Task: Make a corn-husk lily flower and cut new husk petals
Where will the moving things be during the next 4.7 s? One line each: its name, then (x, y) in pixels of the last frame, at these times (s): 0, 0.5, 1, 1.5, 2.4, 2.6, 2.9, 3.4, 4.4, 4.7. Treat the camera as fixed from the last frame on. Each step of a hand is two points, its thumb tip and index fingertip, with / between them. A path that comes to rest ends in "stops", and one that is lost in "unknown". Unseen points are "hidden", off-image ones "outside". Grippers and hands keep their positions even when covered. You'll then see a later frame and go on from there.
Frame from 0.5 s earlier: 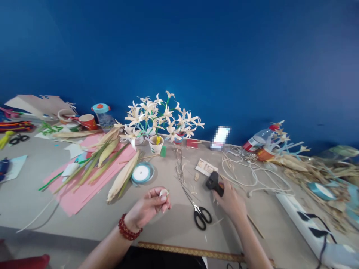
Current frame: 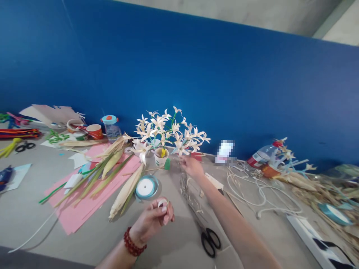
partly made husk lily on thin stem: (164, 205) (156, 202) (169, 205) (176, 215) (181, 217) stops
curled corn-husk petal: hidden hidden (182, 197) (190, 224) (195, 216) (194, 214) (193, 213) (192, 215) stops
left hand: (168, 207)/(164, 215) (160, 203)/(158, 210) (170, 205)/(171, 208) (178, 218)/(177, 224) (182, 223)/(183, 227) stops
right hand: (180, 162)/(181, 158) (169, 150)/(170, 148) (182, 198)/(184, 207) (188, 227)/(187, 223) (189, 214)/(192, 218) stops

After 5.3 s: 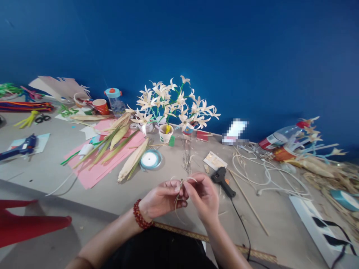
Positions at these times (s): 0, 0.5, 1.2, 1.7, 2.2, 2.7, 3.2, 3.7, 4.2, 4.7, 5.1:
partly made husk lily on thin stem: (179, 184) (180, 185) (181, 187) (181, 187) (180, 176) (177, 174) (176, 177) (178, 178) (176, 169) stops
curled corn-husk petal: (190, 179) (188, 178) (188, 180) (187, 180) (181, 167) (177, 166) (175, 170) (176, 172) hidden hidden hidden
left hand: (180, 189)/(179, 193) (177, 183)/(180, 186) (177, 185)/(181, 186) (177, 187)/(181, 188) (175, 180)/(176, 181) (174, 178)/(172, 180) (173, 181)/(174, 186) (177, 184)/(176, 189) (173, 173)/(173, 178) stops
right hand: (187, 182)/(190, 185) (185, 188)/(184, 184) (184, 188)/(183, 190) (184, 188)/(183, 192) (178, 187)/(177, 183) (174, 184)/(174, 185) (176, 187)/(175, 190) (177, 188)/(173, 190) (226, 187)/(228, 182) (223, 186)/(225, 180) (224, 187)/(225, 181)

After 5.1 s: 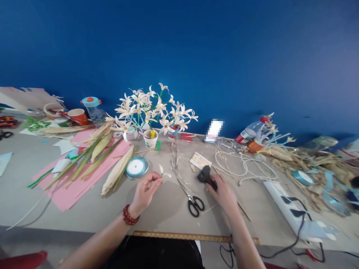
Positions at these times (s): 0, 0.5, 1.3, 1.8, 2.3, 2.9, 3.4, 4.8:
black hot glue gun: (206, 176) (207, 177) (270, 187) (219, 180) (203, 177) (201, 180) (202, 180) (204, 190)
partly made husk lily on thin stem: (163, 174) (190, 158) (194, 157) (193, 161) (202, 196) (203, 198) (205, 197) (172, 173)
left hand: (160, 179)/(161, 183) (190, 157)/(191, 161) (193, 158)/(193, 160) (188, 165)/(190, 165) (192, 192)/(194, 193) (190, 194)/(195, 193) (193, 199)/(195, 195) (170, 179)/(171, 186)
right hand: (210, 183)/(210, 178) (210, 184)/(209, 178) (269, 193)/(258, 186) (218, 186)/(208, 183) (203, 189)/(198, 188) (199, 190)/(195, 186) (200, 191)/(195, 189) (207, 198)/(193, 193)

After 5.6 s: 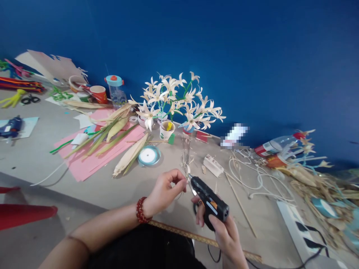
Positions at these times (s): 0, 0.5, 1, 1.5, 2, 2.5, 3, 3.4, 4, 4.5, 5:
black hot glue gun: (210, 200) (208, 202) (208, 204) (208, 201) (226, 180) (216, 180) stops
partly made husk lily on thin stem: (187, 176) (187, 175) (187, 176) (183, 173) (171, 163) (174, 161) (167, 158) (174, 163) (181, 172) stops
curled corn-husk petal: hidden hidden hidden hidden hidden hidden (187, 134) (187, 160) (185, 172) stops
left hand: (187, 180)/(184, 187) (186, 180)/(184, 187) (187, 179)/(183, 186) (181, 178)/(178, 186) (169, 169)/(167, 177) (171, 166)/(169, 174) (165, 162)/(163, 170) (170, 168)/(168, 175) (178, 178)/(177, 182) (180, 178)/(179, 182) (180, 181)/(180, 183)
right hand: (210, 212)/(199, 201) (207, 214)/(199, 201) (205, 216)/(199, 202) (204, 213)/(198, 199) (222, 186)/(224, 179) (208, 165)/(205, 161) (185, 140)/(185, 137) (190, 157)/(188, 159) (188, 172)/(188, 176) (191, 171)/(189, 176) (191, 174)/(191, 179)

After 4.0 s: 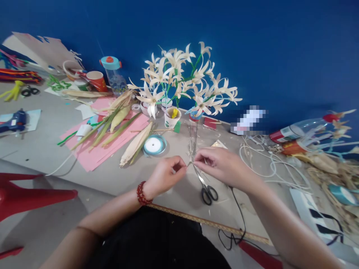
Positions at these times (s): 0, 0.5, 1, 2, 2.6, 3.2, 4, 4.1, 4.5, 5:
partly made husk lily on thin stem: (189, 162) (191, 162) (191, 164) (190, 165) (193, 168) (197, 180) stops
left hand: (186, 169)/(185, 172) (188, 169)/(188, 172) (188, 171)/(188, 173) (187, 174)/(187, 177) (188, 170)/(185, 177) (191, 180)/(194, 184) stops
right hand: (197, 163)/(197, 167) (200, 162)/(199, 167) (200, 165)/(201, 170) (197, 166)/(198, 171) (206, 176)/(208, 165) (205, 182)/(202, 184) (205, 184)/(205, 184) (205, 184)/(205, 184) (203, 184)/(206, 182) (201, 182)/(205, 176)

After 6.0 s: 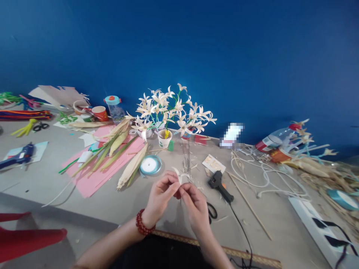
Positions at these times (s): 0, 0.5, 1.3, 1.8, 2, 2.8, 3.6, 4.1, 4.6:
black hot glue gun: (219, 185) (219, 185) (219, 185) (219, 185) (219, 185) (219, 183) (230, 181) (256, 179) (219, 200)
partly made husk lily on thin stem: (180, 177) (182, 181) (172, 196) (153, 170) (163, 176) (176, 181) (178, 183) (179, 182) (177, 170)
left hand: (179, 183)/(178, 187) (181, 187)/(180, 189) (173, 198)/(172, 200) (148, 175)/(150, 174) (160, 178)/(160, 180) (173, 183)/(172, 184) (175, 185)/(174, 187) (176, 184)/(175, 186) (174, 176)/(173, 179)
right hand: (181, 189)/(179, 194) (181, 191)/(179, 196) (183, 202)/(175, 190) (214, 195)/(209, 191) (220, 182)/(215, 178) (221, 190)/(220, 182) (229, 181)/(225, 180) (252, 181)/(245, 178) (205, 202)/(204, 200)

